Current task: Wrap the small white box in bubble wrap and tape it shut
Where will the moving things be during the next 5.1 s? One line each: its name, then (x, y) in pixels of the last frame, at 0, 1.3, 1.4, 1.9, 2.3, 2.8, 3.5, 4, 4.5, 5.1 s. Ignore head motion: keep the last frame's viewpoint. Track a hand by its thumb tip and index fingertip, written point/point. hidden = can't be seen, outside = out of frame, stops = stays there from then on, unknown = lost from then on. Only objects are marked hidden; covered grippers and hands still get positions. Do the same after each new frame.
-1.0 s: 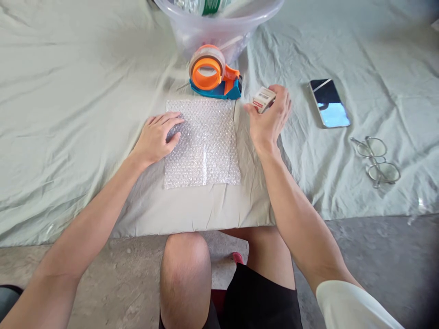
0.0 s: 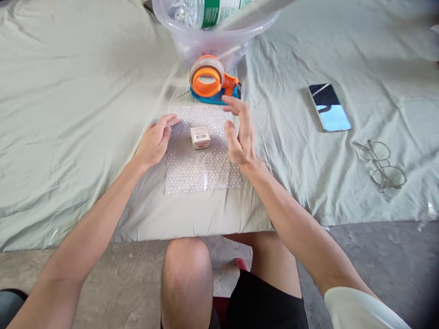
bubble wrap sheet: (202, 150) (202, 150) (202, 150) (202, 150) (202, 150) (204, 147) (197, 146) (197, 147) (202, 148) (193, 149)
left hand: (171, 126)/(179, 117) (167, 131)/(179, 119) (166, 132)/(180, 120) (165, 131)/(178, 116) (164, 122)/(164, 114) (182, 139)/(180, 111) (188, 134)/(174, 113) (192, 135)/(181, 118) (191, 133)/(183, 119) (187, 129)/(179, 119)
right hand: (221, 125)/(214, 100) (201, 147)/(193, 120) (201, 148)/(193, 119) (240, 116)/(235, 87) (231, 113)/(232, 110) (227, 113)/(235, 106) (206, 129)/(218, 120) (196, 142)/(194, 127) (211, 127)/(199, 109) (199, 142)/(192, 138)

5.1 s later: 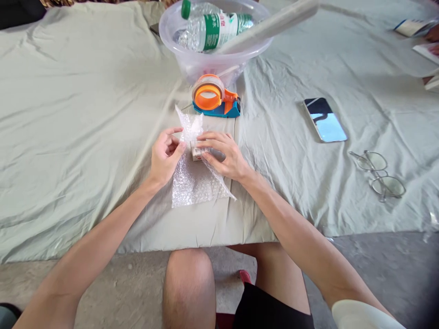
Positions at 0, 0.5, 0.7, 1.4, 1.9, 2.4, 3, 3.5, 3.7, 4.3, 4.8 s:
bubble wrap sheet: (195, 160) (199, 161) (200, 161) (201, 160) (202, 163) (204, 164) (205, 169) (204, 169) (204, 169) (205, 164) (207, 163)
left hand: (191, 141)/(183, 131) (188, 140)/(192, 138) (192, 147)/(198, 146) (196, 148)/(189, 138) (198, 151)/(195, 144) (201, 154)/(193, 131) (190, 151)/(204, 148) (182, 158)/(208, 144) (187, 155)/(206, 144) (195, 157)/(199, 154) (202, 162)/(199, 154)
right hand: (201, 153)/(195, 149) (204, 151)/(194, 152) (204, 151)/(199, 148) (202, 149)/(208, 135) (200, 151)/(202, 146) (203, 152)/(203, 145) (200, 147)/(206, 144) (213, 152)/(207, 147) (212, 161)/(201, 146) (200, 155)/(201, 149) (202, 158)/(203, 151)

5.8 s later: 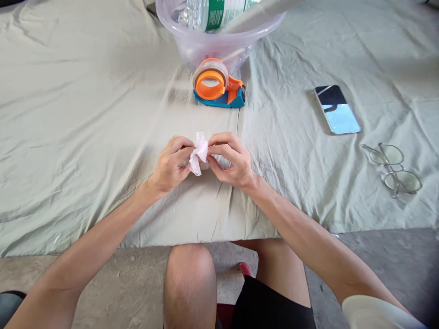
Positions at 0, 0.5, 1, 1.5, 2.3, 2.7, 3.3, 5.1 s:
bubble wrap sheet: (200, 154) (197, 152) (198, 152) (201, 153) (207, 159) (204, 159) (202, 158) (202, 151)
left hand: (203, 154)/(199, 158) (204, 152)/(195, 138) (200, 147)/(185, 150) (195, 148)/(197, 139) (201, 157)/(208, 144) (213, 172)/(206, 145) (212, 166)/(208, 148) (210, 170)/(198, 151)
right hand: (210, 154)/(204, 158) (205, 156)/(206, 160) (200, 150)/(203, 147) (208, 147)/(199, 145) (201, 146)/(203, 152) (202, 147)/(205, 147) (202, 155)/(194, 123) (368, 196)/(345, 174)

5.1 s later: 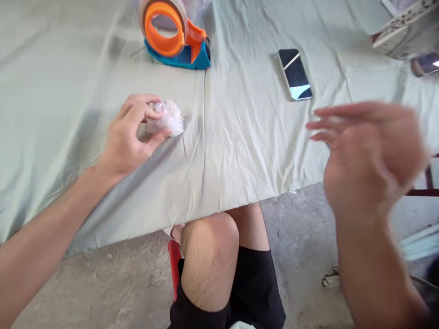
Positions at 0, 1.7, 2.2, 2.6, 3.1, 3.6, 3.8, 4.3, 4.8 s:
strip of clear tape: hidden hidden hidden (279, 193) (268, 270) (162, 68) (158, 78) (156, 89) (159, 91)
left hand: (177, 143)/(160, 119) (164, 122)/(160, 121) (161, 121)/(160, 122) (163, 120)/(158, 124) (163, 120)/(164, 121) (163, 114)/(160, 120) (166, 113)/(162, 120) (160, 109)/(166, 116) (170, 117)/(163, 118)

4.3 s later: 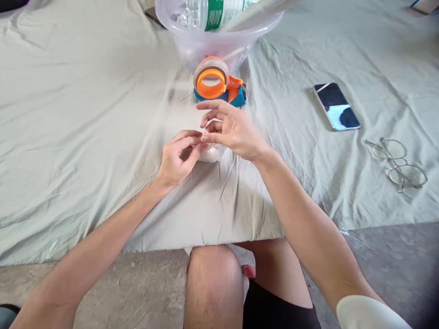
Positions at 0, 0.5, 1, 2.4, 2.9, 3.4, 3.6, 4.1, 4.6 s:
left hand: (204, 144)/(206, 148) (212, 150)/(204, 150) (213, 155)/(200, 136) (209, 154)/(209, 152) (213, 158)/(204, 134) (213, 154)/(205, 151) (212, 155)/(205, 149) (204, 153)/(208, 121) (217, 168)/(211, 129)
right hand: (196, 141)/(197, 109) (196, 139)/(197, 111) (195, 136)/(198, 112) (202, 129)/(204, 130) (226, 110)/(215, 124) (235, 102)/(226, 119) (234, 106)/(226, 123) (239, 100)/(228, 119) (238, 101)/(229, 119)

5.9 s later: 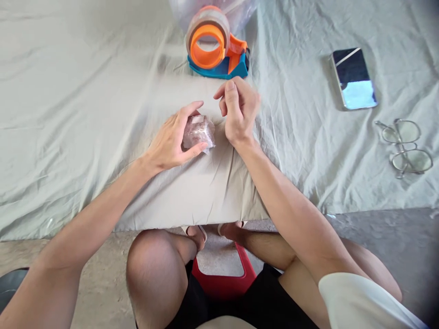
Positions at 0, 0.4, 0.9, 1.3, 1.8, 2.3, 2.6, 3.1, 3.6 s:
bubble wrap sheet: (198, 133) (185, 118) (181, 113) (181, 113) (184, 114) (175, 105) (178, 105) (176, 106) (166, 101)
left hand: (207, 147)/(204, 107) (200, 120)/(183, 94) (193, 110)/(180, 99) (191, 112)/(181, 98) (180, 117)/(189, 101) (188, 110)/(174, 86) (186, 108)/(176, 85) (174, 100)/(171, 89) (156, 91)/(157, 81)
right hand: (235, 71)/(218, 104) (193, 118)/(181, 100) (192, 113)/(183, 110) (194, 111)/(188, 117) (197, 112)/(193, 119) (197, 110)/(194, 118) (194, 112)/(185, 111) (196, 112)/(187, 118) (206, 105)/(196, 109)

